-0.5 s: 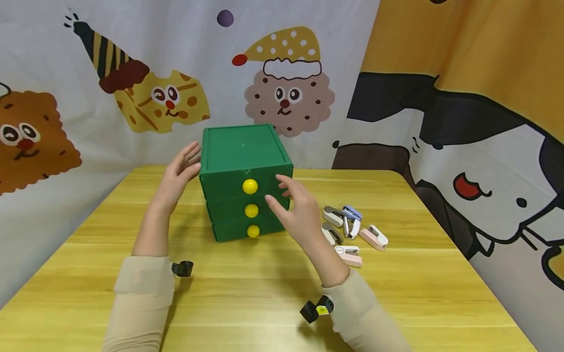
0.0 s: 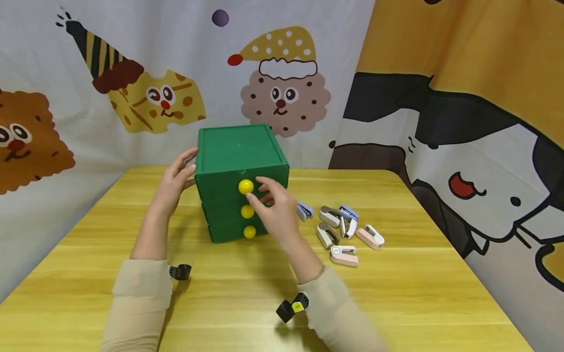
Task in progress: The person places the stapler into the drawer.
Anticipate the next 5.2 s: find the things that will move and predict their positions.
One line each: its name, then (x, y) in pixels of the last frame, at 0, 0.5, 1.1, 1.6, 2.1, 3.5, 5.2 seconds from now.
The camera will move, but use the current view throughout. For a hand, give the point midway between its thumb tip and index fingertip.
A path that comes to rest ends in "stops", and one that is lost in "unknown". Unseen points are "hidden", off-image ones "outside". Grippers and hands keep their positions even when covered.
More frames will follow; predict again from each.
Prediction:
green drawer with yellow knob: (244, 182) (244, 181) (245, 187) (247, 200) (248, 211) stops
right hand: (251, 187) (244, 186) (245, 193) (248, 208) (249, 222) (317, 170) (304, 206)

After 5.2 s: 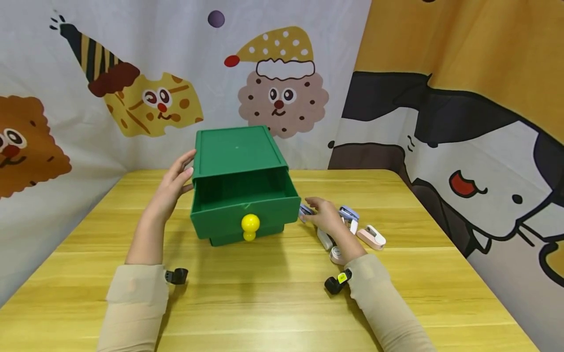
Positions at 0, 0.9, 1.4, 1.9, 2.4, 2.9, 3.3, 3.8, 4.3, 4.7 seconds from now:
blue mini stapler: (306, 211) (306, 209) (308, 201) (308, 188) (308, 176) (305, 170) (289, 174) (274, 181) (272, 187) (270, 196)
right hand: (304, 207) (305, 210) (308, 201) (309, 188) (310, 179) (308, 173) (293, 176) (278, 181) stops

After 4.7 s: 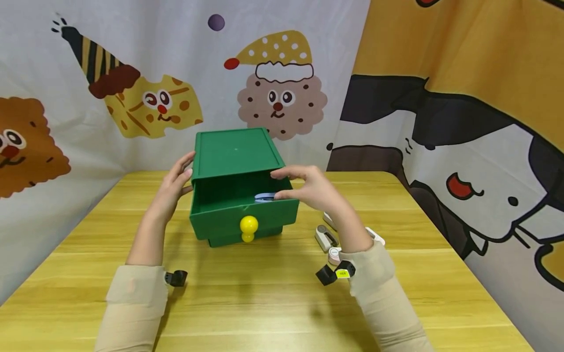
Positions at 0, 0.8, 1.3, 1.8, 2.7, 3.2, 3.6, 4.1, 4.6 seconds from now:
gray and white mini stapler: (329, 220) (329, 220) (329, 220) (329, 220) (335, 217) (336, 217) (334, 216) (331, 213) (331, 208)
right hand: (274, 186) (317, 181) (332, 186) (335, 198) (333, 214) (332, 217) (331, 216) (329, 211) (327, 205)

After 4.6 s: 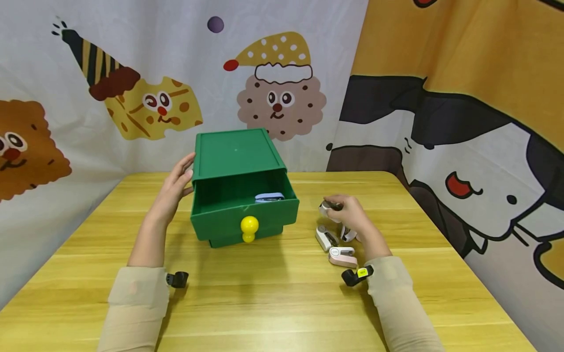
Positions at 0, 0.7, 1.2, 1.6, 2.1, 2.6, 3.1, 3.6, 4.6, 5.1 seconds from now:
gray and white mini stapler: (330, 208) (331, 192) (320, 175) (290, 173) (257, 178) (242, 188) (236, 202) stops
right hand: (327, 205) (326, 189) (315, 171) (283, 169) (248, 175) (231, 183) (230, 193) (230, 188) (280, 175) (317, 174)

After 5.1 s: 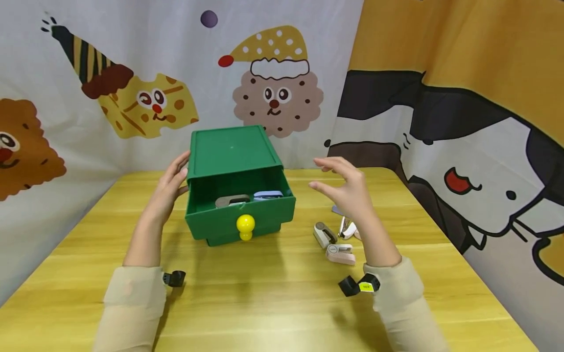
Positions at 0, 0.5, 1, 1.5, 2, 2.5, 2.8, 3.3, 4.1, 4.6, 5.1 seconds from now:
blue mini stapler: (337, 210) (337, 210) (337, 210) (337, 210) (342, 208) (343, 208) (346, 205) (344, 194) (321, 178) (290, 170) (254, 171)
right hand: (314, 172) (334, 179) (337, 189) (342, 198) (342, 205) (341, 206) (344, 203) (343, 192) (319, 173) (289, 167) (250, 169)

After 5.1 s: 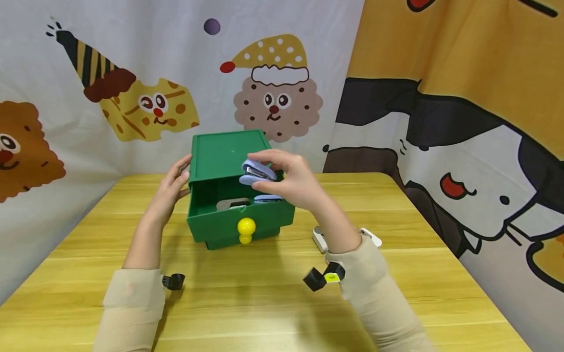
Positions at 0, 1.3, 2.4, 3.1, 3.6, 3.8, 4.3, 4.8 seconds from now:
green drawer with yellow knob: (243, 219) (243, 219) (243, 219) (243, 219) (243, 219) (244, 218) (241, 197) (239, 187)
blue mini stapler: (258, 173) hidden (209, 207) (209, 207) (209, 207) (209, 207) (209, 207) hidden
right hand: (252, 172) (208, 195) (225, 194) (246, 216) (245, 230) (244, 227) (241, 202) (238, 192)

